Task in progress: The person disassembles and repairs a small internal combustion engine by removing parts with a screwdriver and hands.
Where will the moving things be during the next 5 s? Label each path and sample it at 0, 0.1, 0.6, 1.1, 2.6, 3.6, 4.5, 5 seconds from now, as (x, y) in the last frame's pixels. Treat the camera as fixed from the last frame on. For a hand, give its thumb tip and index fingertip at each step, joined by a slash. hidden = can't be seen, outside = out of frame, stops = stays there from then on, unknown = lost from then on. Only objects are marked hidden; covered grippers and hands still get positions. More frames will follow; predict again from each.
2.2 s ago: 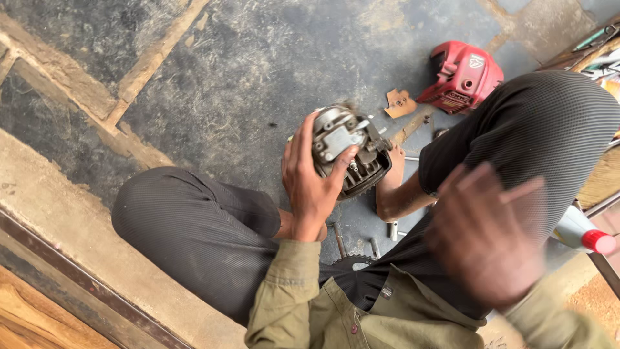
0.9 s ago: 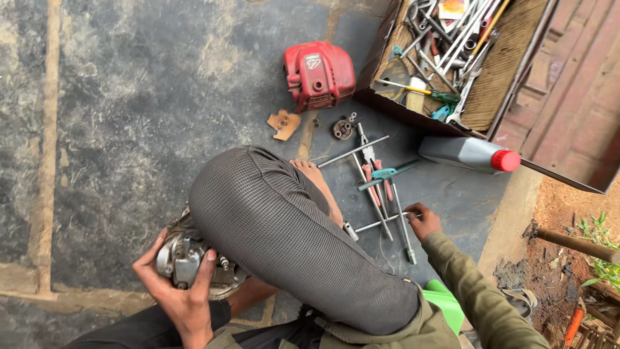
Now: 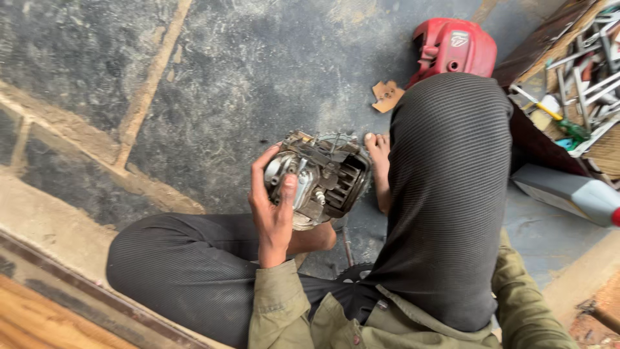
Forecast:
small metal engine block: (315, 180) (316, 180) (287, 183) (281, 189) (286, 191) (302, 180) (255, 186) (255, 184)
tubular spark plug socket: hidden hidden hidden hidden hidden hidden (287, 202) (295, 191)
steel T-handle socket wrench: (439, 166) (439, 166) (439, 166) (439, 166) (452, 164) hidden hidden hidden
left hand: (291, 178)/(277, 149) (289, 177)/(277, 147) (278, 171)/(267, 146) (273, 175)/(261, 151) (282, 170)/(267, 151) (275, 170)/(259, 147) (261, 176)/(240, 156) (261, 176)/(243, 156)
right hand: (460, 187)/(473, 170) (463, 190)/(477, 175) (447, 199)/(455, 195) (433, 207)/(445, 202) (458, 204)/(468, 197) (472, 233)/(498, 211) (294, 211)/(284, 197) (298, 207)/(286, 194)

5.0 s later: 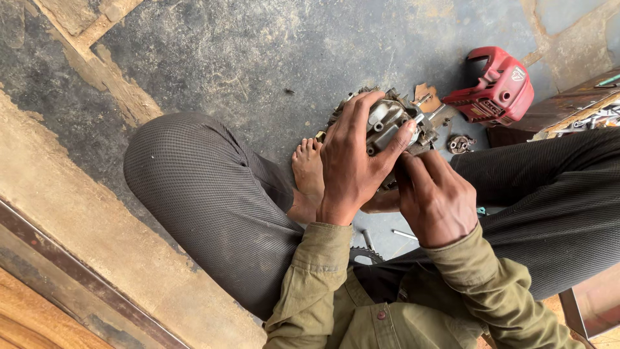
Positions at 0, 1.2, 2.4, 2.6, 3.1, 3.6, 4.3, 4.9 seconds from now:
small metal engine block: (386, 134) (388, 138) (412, 143) (411, 149) (411, 154) (404, 164) (414, 169) (409, 167)
tubular spark plug socket: (411, 160) (413, 172) (424, 173) (411, 177) (412, 162) (407, 178) (429, 178) (426, 181)
teal T-handle screwdriver: (500, 212) (500, 212) (500, 212) (500, 212) (500, 212) (478, 207) outside (484, 254)
left hand: (410, 127)/(382, 96) (411, 128)/(385, 97) (418, 149)/(400, 98) (411, 146)/(392, 100) (418, 152)/(377, 111) (400, 152)/(386, 119) (404, 164)/(374, 137) (401, 169)/(381, 141)
right hand: (400, 179)/(401, 160) (411, 180)/(428, 159) outside (509, 257)/(512, 257) (446, 251)/(450, 247) (461, 203)/(469, 192) (498, 295)/(495, 264) (434, 266)/(432, 241)

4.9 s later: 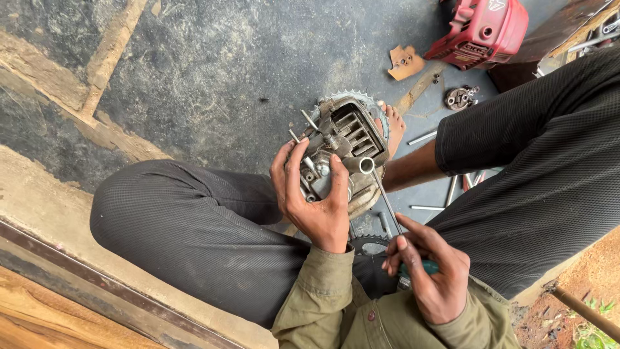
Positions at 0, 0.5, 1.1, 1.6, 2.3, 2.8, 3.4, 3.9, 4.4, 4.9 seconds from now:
tubular spark plug socket: (360, 165) (367, 166) (371, 173) (373, 178) (368, 182) stops
teal T-handle screwdriver: (397, 228) (390, 225) (377, 211) (380, 202) (376, 203) (380, 207) (381, 207) (384, 212) (384, 211) (381, 204)
left hand: (335, 159)/(306, 139) (336, 167)/(323, 141) (355, 184)/(375, 153) (379, 191)/(377, 148) (364, 185)/(353, 159) (362, 190)/(353, 163) (355, 187)/(354, 161) (355, 192)/(354, 166) (362, 188)/(348, 162) (362, 194)/(363, 162)
right hand: (404, 242)/(398, 217) (394, 236)/(387, 212) (382, 224)/(381, 206) (380, 211)/(379, 200) (381, 213)/(375, 210) (377, 216)/(374, 211) (379, 214)/(377, 206) (385, 221)/(383, 207) (382, 218)/(380, 208) (379, 209)/(375, 205)

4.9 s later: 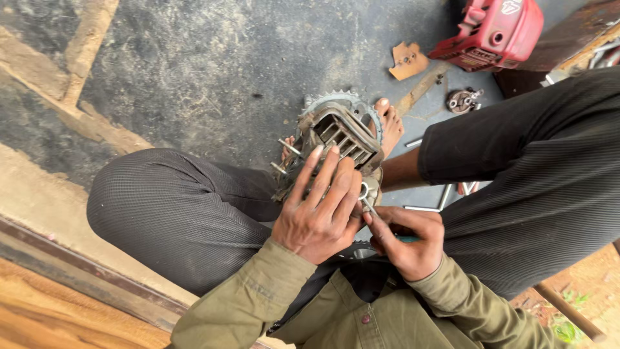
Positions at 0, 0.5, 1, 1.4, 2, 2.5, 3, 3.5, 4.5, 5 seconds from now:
small metal engine block: (333, 155) (340, 161) (344, 160) (349, 165) (336, 167) (338, 164) (336, 166) (331, 155) (328, 157) (323, 191)
tubular spark plug socket: (363, 190) (363, 184) (356, 182) (360, 190) (354, 189) (354, 169) (349, 180) (352, 160) (357, 173) (361, 204)
teal T-handle screwdriver: (372, 210) (373, 203) (363, 195) (363, 210) (353, 214) (351, 197) (349, 209) (352, 211) (359, 225) (365, 269)
left hand: (353, 199)/(354, 168) (357, 197)/(357, 165) (357, 198)/(352, 165) (348, 200)/(356, 169) (341, 207)/(357, 173) (338, 184)/(358, 156) (335, 196)/(354, 166) (335, 178)/(356, 146) (325, 230)/(355, 157) (290, 233)/(358, 184)
right hand: (369, 216)/(366, 210) (378, 213)/(377, 203) (370, 206)/(367, 208) (362, 221)/(361, 212) (350, 225)/(345, 231) (351, 209)/(343, 218) (348, 219)/(339, 229) (368, 201)/(361, 197) (359, 133)/(364, 102) (366, 153)/(365, 122)

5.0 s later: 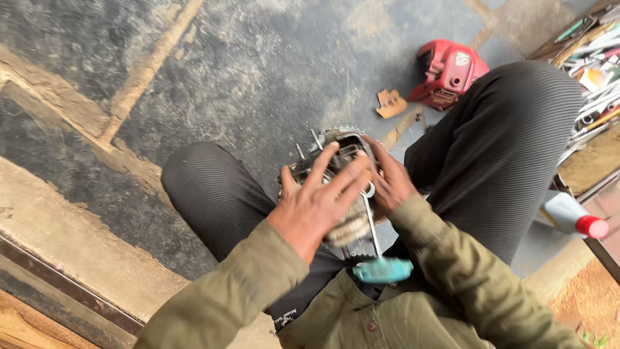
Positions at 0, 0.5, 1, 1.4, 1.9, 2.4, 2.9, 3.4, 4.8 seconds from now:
small metal engine block: (334, 189) (353, 235) (359, 230) (362, 229) (363, 230) (363, 218) (360, 213) (367, 222) (359, 228)
tubular spark plug socket: (367, 189) (411, 280) (427, 258) (434, 269) (439, 277) (446, 272) (441, 268) (432, 264) hidden
teal T-handle screwdriver: (376, 245) (402, 338) (415, 315) (426, 302) (428, 306) (436, 306) (432, 308) hidden (493, 200)
left hand: (309, 222)/(364, 171) (382, 278)/(410, 254) (367, 256)/(424, 240) (395, 269)/(439, 246) (374, 285)/(441, 257) (407, 288)/(448, 252) (417, 278)/(444, 246) (400, 313)/(406, 283) (442, 272)/(441, 265)
right hand: (367, 160)/(364, 137) (409, 240)/(412, 186) outside/(424, 290) (434, 316)/(415, 315) (425, 322)/(417, 323) (430, 321)/(425, 319) (430, 323)/(426, 321) (452, 278)/(443, 254) (477, 211)/(481, 203)

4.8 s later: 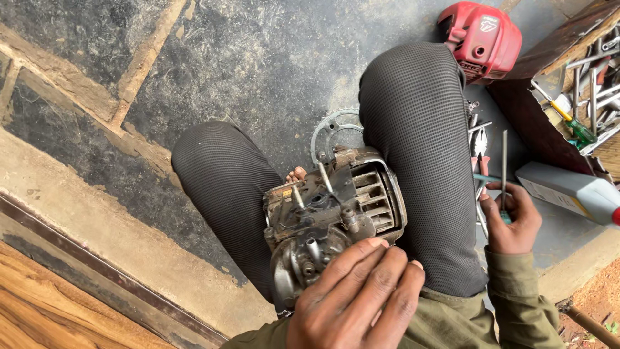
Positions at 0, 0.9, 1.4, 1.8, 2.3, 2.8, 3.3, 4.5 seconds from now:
small metal engine block: (331, 223) (339, 210) (341, 206) (337, 214) (334, 220) (275, 211) (325, 215) (318, 234)
tubular spark plug socket: hidden hidden (403, 262) (395, 263) (394, 274) (386, 267) (376, 256) (367, 276)
teal T-handle screwdriver: (504, 184) (446, 270) (441, 255) (438, 233) (422, 211) (390, 254) (350, 307) (383, 262)
left hand: (415, 275)/(416, 266) (405, 271)/(407, 243) (392, 274)/(384, 245) (393, 276)/(376, 274) (386, 303)/(386, 303) (387, 274)/(355, 266) (379, 263)/(310, 237) (358, 297)/(384, 273)
right hand: (484, 196)/(490, 186) (456, 281)/(442, 260) (439, 264)/(427, 247) (422, 230)/(431, 205) (419, 166)/(415, 130) (350, 282)/(275, 226) (320, 249)/(274, 202) (389, 293)/(403, 268)

